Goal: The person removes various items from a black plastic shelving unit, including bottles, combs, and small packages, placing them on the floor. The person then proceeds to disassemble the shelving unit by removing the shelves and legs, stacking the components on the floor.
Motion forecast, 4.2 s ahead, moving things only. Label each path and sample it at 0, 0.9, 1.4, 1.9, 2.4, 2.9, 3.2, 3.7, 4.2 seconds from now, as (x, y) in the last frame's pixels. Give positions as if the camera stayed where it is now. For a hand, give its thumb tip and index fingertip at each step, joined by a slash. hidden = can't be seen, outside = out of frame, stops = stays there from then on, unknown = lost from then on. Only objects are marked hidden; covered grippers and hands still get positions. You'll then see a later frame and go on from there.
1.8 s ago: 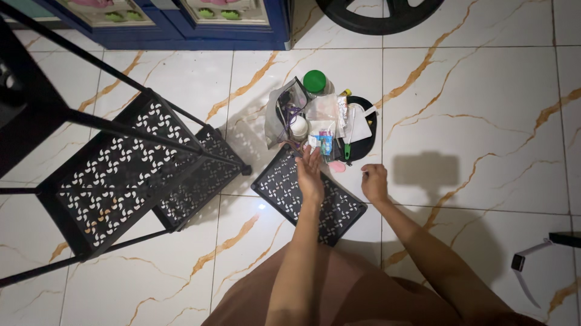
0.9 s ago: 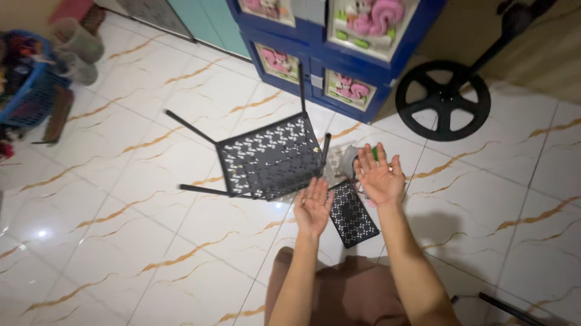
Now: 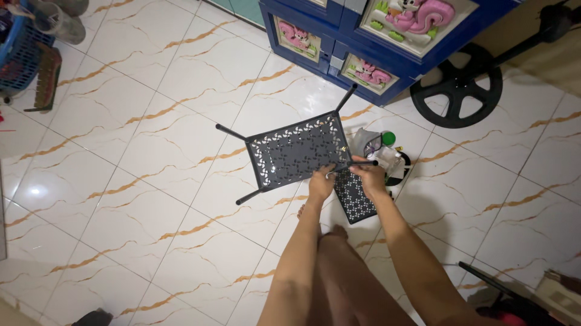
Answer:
black shelf rod: (362, 164) (354, 114) (356, 147) (321, 96) (282, 98) (290, 99) (291, 92) (291, 96) (265, 111)
black shelf rod: (347, 98) (347, 98) (347, 98) (347, 98) (335, 69) (338, 73) (359, 59) (286, 100) (265, 111)
left hand: (332, 172)/(333, 164) (304, 142)/(315, 130) (291, 147)/(306, 137) (318, 138)/(324, 135) (302, 123)/(307, 126) (307, 125)/(312, 121) (307, 127)/(312, 122) (302, 130)/(307, 132) (254, 188)/(266, 191)
right hand: (353, 167)/(353, 156) (335, 146)/(335, 139) (340, 152)/(340, 147) (345, 118)/(339, 112) (326, 92)/(332, 78) (325, 92)/(329, 85) (333, 84)/(336, 77) (301, 121)/(295, 114) (266, 128)/(264, 123)

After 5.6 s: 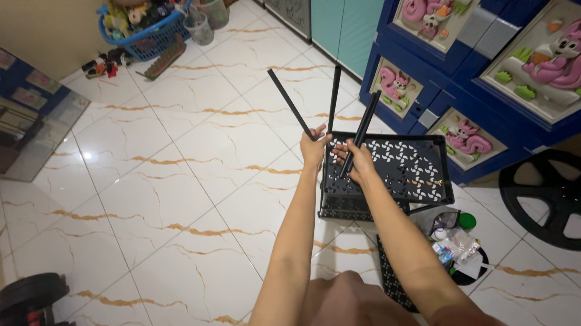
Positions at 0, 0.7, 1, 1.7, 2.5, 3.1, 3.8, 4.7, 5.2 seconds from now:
black shelf rod: (358, 133) (357, 132) (380, 111) hidden hidden hidden hidden hidden hidden
black shelf rod: (364, 129) (364, 128) (385, 110) hidden hidden hidden hidden hidden hidden
black shelf rod: (292, 105) (302, 76) (341, 100) hidden hidden hidden hidden hidden hidden
black shelf rod: (334, 100) (315, 65) (358, 100) hidden hidden hidden hidden hidden hidden
left hand: (329, 135)/(316, 133) (336, 114)/(327, 115) (357, 143)/(352, 137) (445, 171)/(462, 182) (387, 239)/(399, 245) (446, 220)/(456, 223) (448, 198)/(446, 197) (305, 138)/(313, 137) (328, 139)/(335, 140)
right hand: (350, 140)/(347, 142) (349, 139)/(347, 142) (370, 128)/(363, 123) (555, 197)/(554, 189) (400, 288)/(406, 289) (477, 236)/(474, 225) (433, 206)/(433, 203) (352, 118)/(349, 113) (336, 124)/(332, 121)

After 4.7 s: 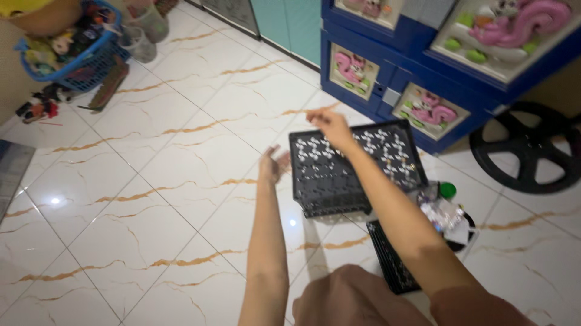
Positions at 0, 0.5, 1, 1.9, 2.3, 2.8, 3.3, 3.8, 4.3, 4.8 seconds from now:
black perforated shelf tray: (357, 163) (356, 163) (351, 160) (370, 156) (395, 175) (467, 252) (415, 258) (407, 254) (409, 237) (400, 236)
black shelf rod: hidden hidden hidden (293, 202) (310, 206) (375, 239) (375, 266) (380, 268) (403, 269) (394, 250)
left hand: (269, 146)/(278, 142) (294, 141)/(302, 141) (291, 210)/(294, 190) (302, 174)/(302, 165) (321, 184)/(323, 174) (398, 220)/(395, 211) (368, 235)/(371, 236) (367, 235)/(372, 237) (387, 234)/(391, 235) (363, 233)/(361, 231)
right hand: (311, 120)/(307, 115) (295, 129)/(290, 127) (295, 131)/(288, 129) (305, 122)/(296, 120) (476, 141)/(486, 122) (539, 297)/(541, 292) (439, 299)/(449, 297) (443, 295)/(439, 285) (425, 266)/(418, 264) (398, 257)/(397, 248)

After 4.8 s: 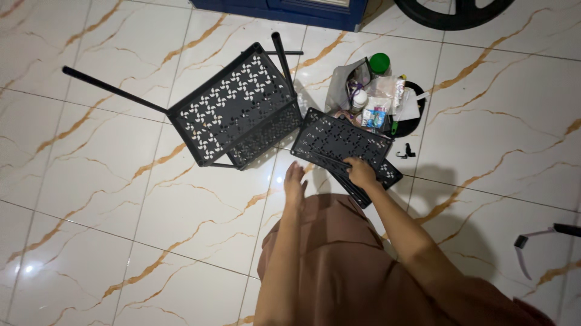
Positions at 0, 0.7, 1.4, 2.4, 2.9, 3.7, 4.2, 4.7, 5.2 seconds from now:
black perforated shelf tray: (342, 145) (358, 156) (342, 141) stops
black shelf rod: (275, 53) (275, 53) (275, 53) (327, 95) hidden hidden hidden hidden hidden
black shelf rod: (285, 65) (285, 65) (285, 65) (285, 65) (285, 65) outside (335, 154) hidden hidden
black shelf rod: (115, 91) (115, 91) (115, 91) (115, 91) (115, 91) (115, 91) (115, 91) (115, 91) (110, 46)
left hand: (295, 167)/(296, 163) (276, 180)/(285, 174) (210, 98)/(223, 86) (223, 119)/(236, 105) (241, 144)/(250, 131) (267, 110)/(265, 92) (138, 151)/(145, 131) (148, 145)/(154, 128) (150, 144)/(164, 125)
right hand: (348, 168)/(344, 159) (357, 174)/(355, 169) (290, 43)/(290, 34) (335, 121)/(333, 109) (340, 140)/(342, 130) (297, 55)/(297, 54) (355, 166)/(358, 164) (169, 92)/(163, 77) (130, 90)/(136, 89)

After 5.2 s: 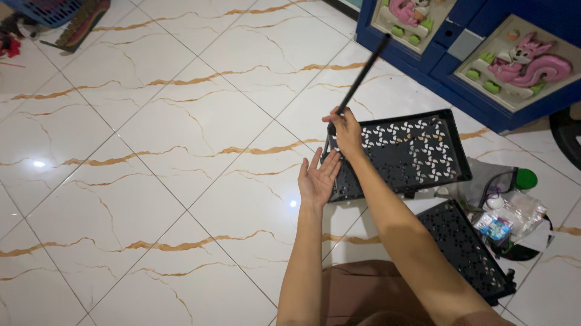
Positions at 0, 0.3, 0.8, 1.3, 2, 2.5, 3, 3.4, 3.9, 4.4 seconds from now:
black shelf rod: (360, 80) (491, 106) (446, 264) hidden hidden hidden hidden hidden hidden hidden
black perforated shelf tray: (398, 156) (398, 156) (398, 156) (398, 156) (388, 154) (386, 155) (388, 153) (378, 152) (376, 154) (371, 156)
left hand: (305, 159)/(322, 149) (302, 162)/(318, 152) (305, 173)/(314, 163) (307, 179)/(317, 184) (308, 176)/(317, 176) (317, 137)/(320, 127) (316, 133)/(317, 127) (321, 131)/(310, 127) (325, 129)/(319, 129) (323, 136)/(317, 133)
right hand: (333, 113)/(332, 114) (423, 155)/(422, 150) (450, 283)/(456, 276) (372, 194)/(375, 186) (342, 190)/(345, 186) (340, 131)/(338, 123) (341, 123)/(337, 117) (448, 107)/(443, 112) (427, 122)/(418, 125) (424, 120)/(414, 123)

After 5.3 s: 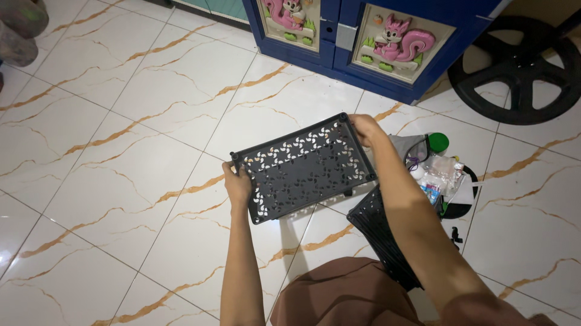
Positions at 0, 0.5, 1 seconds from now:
left hand: (243, 169)/(236, 166) (331, 130)/(326, 120) (332, 118)/(333, 112)
right hand: (345, 116)/(340, 121) (342, 129)/(336, 127) (353, 119)/(346, 127)

